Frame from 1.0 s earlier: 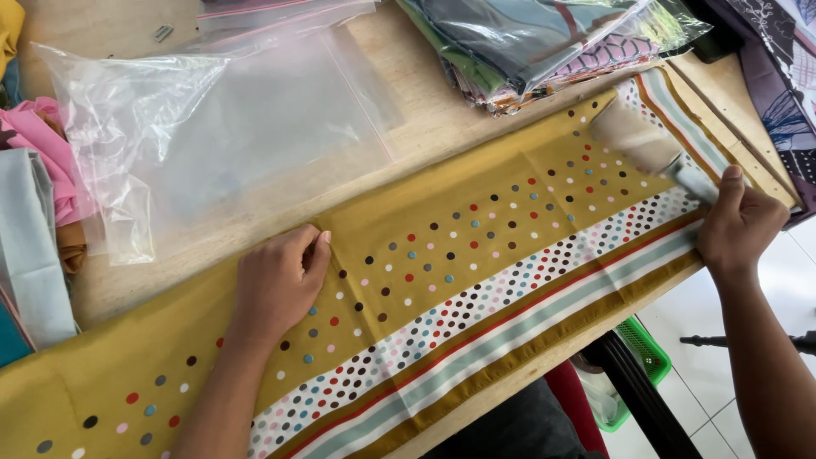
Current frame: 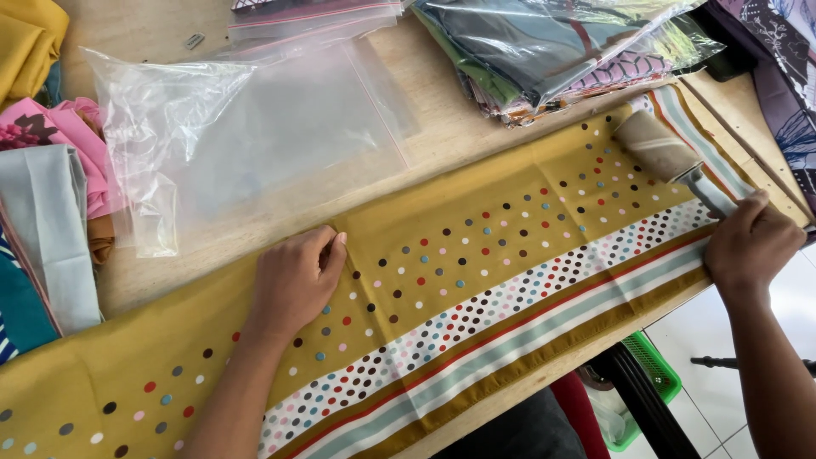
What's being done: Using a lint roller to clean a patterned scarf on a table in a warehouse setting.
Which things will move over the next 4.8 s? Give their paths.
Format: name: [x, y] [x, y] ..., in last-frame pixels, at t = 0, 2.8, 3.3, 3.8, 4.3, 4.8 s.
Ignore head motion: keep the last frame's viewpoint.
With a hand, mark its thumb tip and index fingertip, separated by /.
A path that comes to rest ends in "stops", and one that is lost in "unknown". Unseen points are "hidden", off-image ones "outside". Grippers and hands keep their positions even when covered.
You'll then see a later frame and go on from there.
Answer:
lint roller: [663, 150] hidden hidden [686, 134] [631, 272] [625, 284]
left hand: [339, 239]/[323, 268] [334, 238]/[324, 261] [337, 239]/[327, 261] [341, 233]/[335, 256] [341, 236]/[330, 263] [336, 236]/[332, 255]

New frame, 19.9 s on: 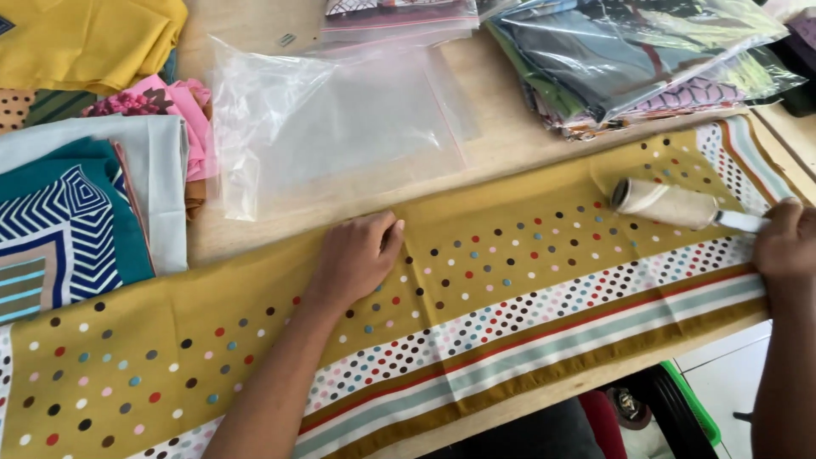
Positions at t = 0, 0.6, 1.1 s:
lint roller: [676, 207] [699, 170] [671, 203]
right hand: [783, 218]/[785, 232] [803, 210]/[783, 232] [798, 197]/[779, 242]

